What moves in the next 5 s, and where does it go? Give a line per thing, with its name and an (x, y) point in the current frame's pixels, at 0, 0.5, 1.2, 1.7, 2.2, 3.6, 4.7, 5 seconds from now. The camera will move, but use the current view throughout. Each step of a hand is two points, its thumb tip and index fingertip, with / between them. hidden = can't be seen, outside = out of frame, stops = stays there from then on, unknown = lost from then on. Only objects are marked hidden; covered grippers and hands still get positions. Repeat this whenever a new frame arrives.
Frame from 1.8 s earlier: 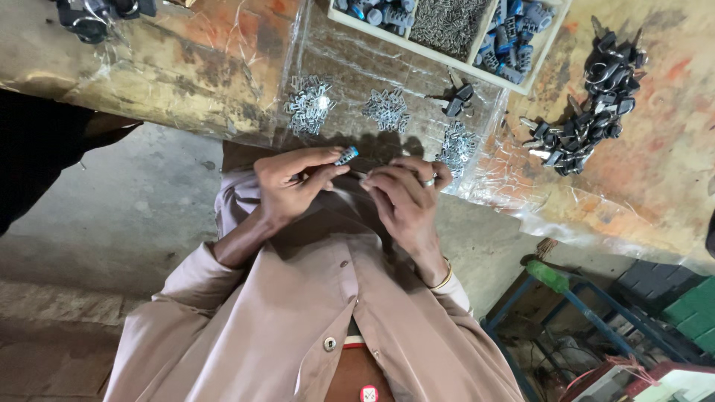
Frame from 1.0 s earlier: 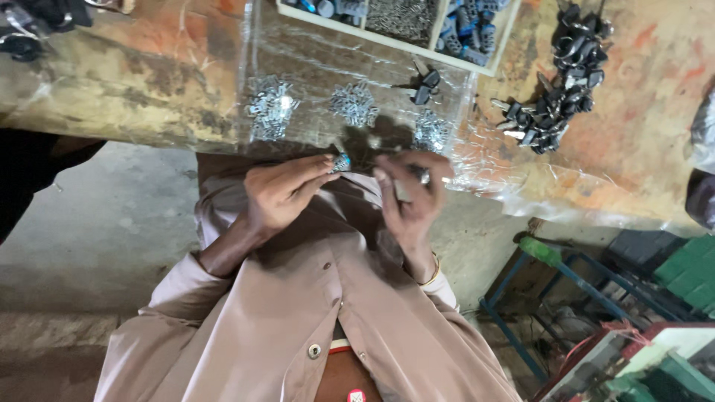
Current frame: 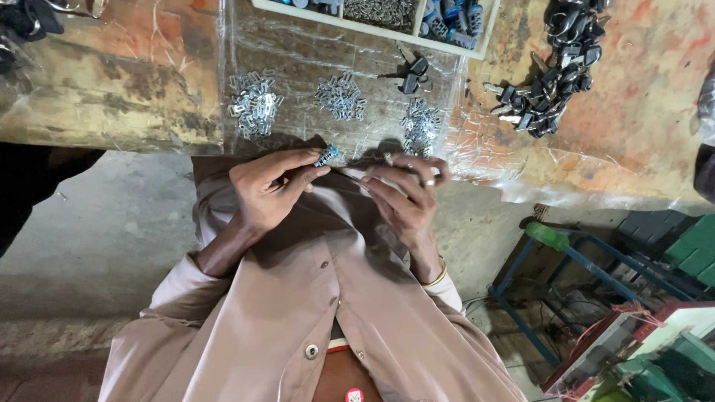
black-headed keys on a ring: (412, 74) (412, 74) (412, 74) (412, 74) (412, 74) (411, 168) hidden hidden
left hand: (314, 166)/(312, 153) (314, 170)/(310, 154) (322, 173)/(315, 159) (318, 171)/(311, 143) (319, 172)/(319, 157) (322, 161)/(324, 146) (340, 173)/(333, 149) (330, 179)/(330, 156)
right hand: (362, 183)/(368, 180) (332, 176)/(346, 164) (363, 175)/(384, 152) (369, 180)/(375, 173) (351, 179)/(352, 172) (407, 148)/(420, 131) unknown

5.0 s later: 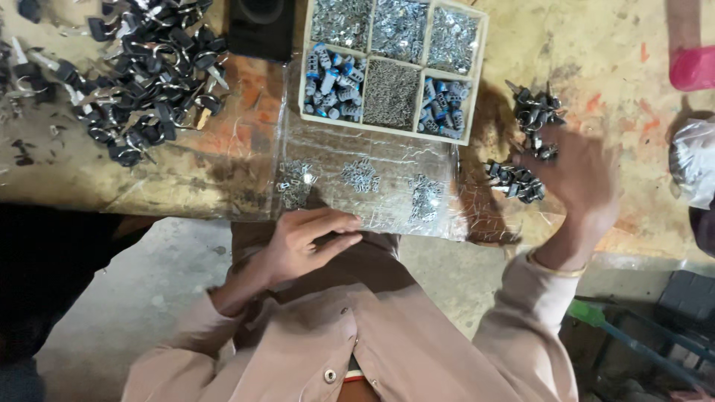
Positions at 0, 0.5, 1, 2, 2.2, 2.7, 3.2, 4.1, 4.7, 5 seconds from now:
small lock cylinder with blue end: hidden hidden hidden (373, 97) (382, 93) (385, 93) (386, 106) (395, 102) (390, 107) (388, 109)
left hand: (354, 238)/(355, 220) (400, 142)/(404, 128) (442, 107)/(446, 103) (380, 98)/(376, 86) (387, 105)/(391, 84) (382, 105)/(383, 81) (386, 117)/(379, 99) (390, 113)/(387, 98) stops
right hand: (515, 153)/(533, 128) (534, 175)/(542, 162) (430, 173)/(441, 162) (406, 109)/(410, 103) (409, 107)/(413, 98) (411, 100)/(417, 91) (401, 108)/(400, 97) (407, 103)/(409, 93) (402, 104)/(403, 97) (400, 113)/(398, 104)

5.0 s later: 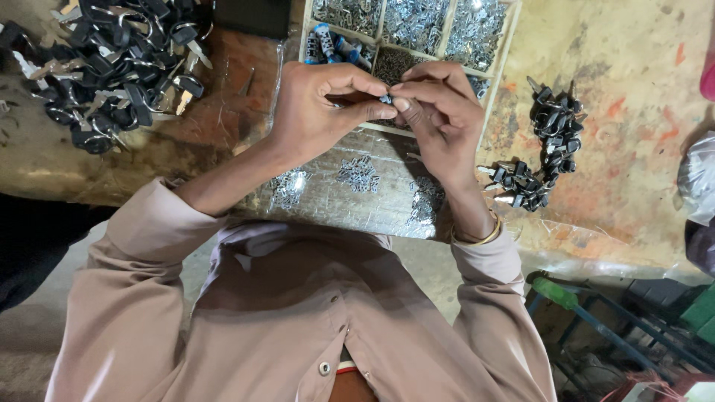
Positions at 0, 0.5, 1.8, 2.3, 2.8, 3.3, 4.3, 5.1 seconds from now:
small lock cylinder with blue end: (385, 98) (388, 99) (398, 96) (392, 101) (394, 101) (391, 101) (394, 86) (329, 224)
left hand: (387, 107)/(382, 91) (389, 106)/(385, 88) (385, 100)/(386, 86) (387, 107)/(386, 91) (386, 108)/(384, 92) (385, 107)/(382, 92) (382, 94)/(376, 80) (323, 232)/(318, 218)
right hand: (398, 102)/(397, 93) (400, 102)/(398, 93) (416, 80)/(426, 73) (405, 99)/(404, 88) (408, 100)/(406, 85) (406, 100)/(405, 88) (424, 164)/(431, 149) (370, 235)/(384, 217)

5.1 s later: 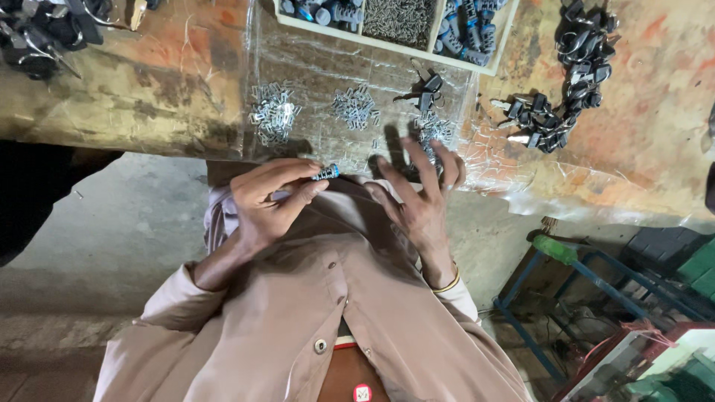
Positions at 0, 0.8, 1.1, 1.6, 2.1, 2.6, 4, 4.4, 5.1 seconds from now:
small lock cylinder with blue end: (325, 173) (341, 166) (337, 168) (336, 168) (337, 170) (339, 166) (330, 169) (334, 167) (303, 160)
left hand: (319, 182)/(312, 166) (331, 177)/(328, 163) (328, 179)/(324, 165) (330, 179)/(324, 165) (329, 181)/(323, 167) (333, 178)/(327, 164) (324, 181)/(316, 168) (326, 180)/(321, 165) (299, 174)/(290, 161)
right hand: (370, 186)/(384, 166) (352, 175)/(368, 162) (348, 175)/(367, 157) (397, 166)/(408, 141) (375, 189)/(379, 183) (354, 177)/(355, 166) (361, 193)/(361, 186) (348, 179)/(354, 170) (324, 164)/(316, 140)

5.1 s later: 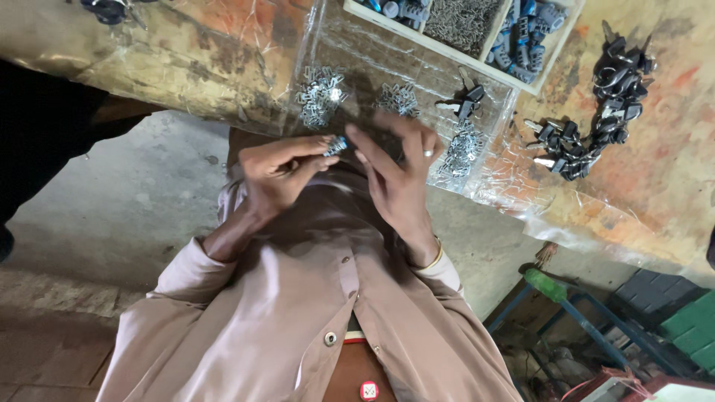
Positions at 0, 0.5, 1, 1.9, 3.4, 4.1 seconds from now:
small lock cylinder with blue end: (335, 146) (350, 152) (367, 158) stops
left hand: (329, 159)/(323, 144) (339, 162)/(338, 147) (357, 169)/(354, 154) (353, 170)/(352, 155) stops
right hand: (355, 153)/(354, 127) (362, 182)/(367, 177) (375, 171)/(379, 161) (383, 184)/(394, 168) (387, 178)/(414, 150) (369, 173)/(386, 163)

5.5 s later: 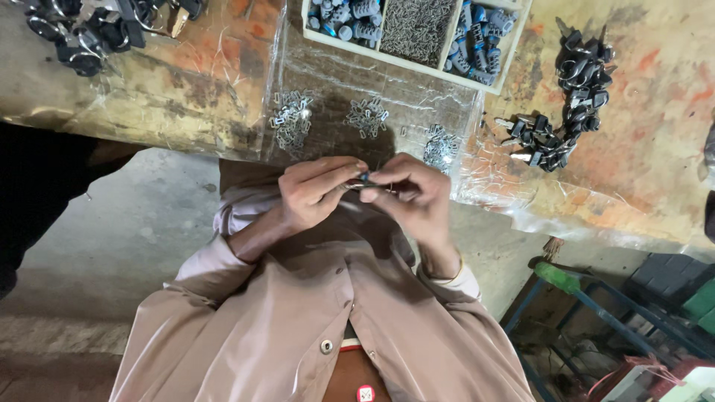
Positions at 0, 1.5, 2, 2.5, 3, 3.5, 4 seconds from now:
small lock cylinder with blue end: hidden hidden hidden hidden hidden (410, 12) (424, 21)
black-headed keys on a ring: hidden hidden hidden hidden (510, 123) (436, 94) (445, 104)
left hand: (349, 174)/(357, 163) (368, 184)/(364, 160) (379, 150)/(382, 132) (414, 39)/(427, 35) (452, 35)/(433, 29) (400, 23)/outside (412, 31)/(421, 6)

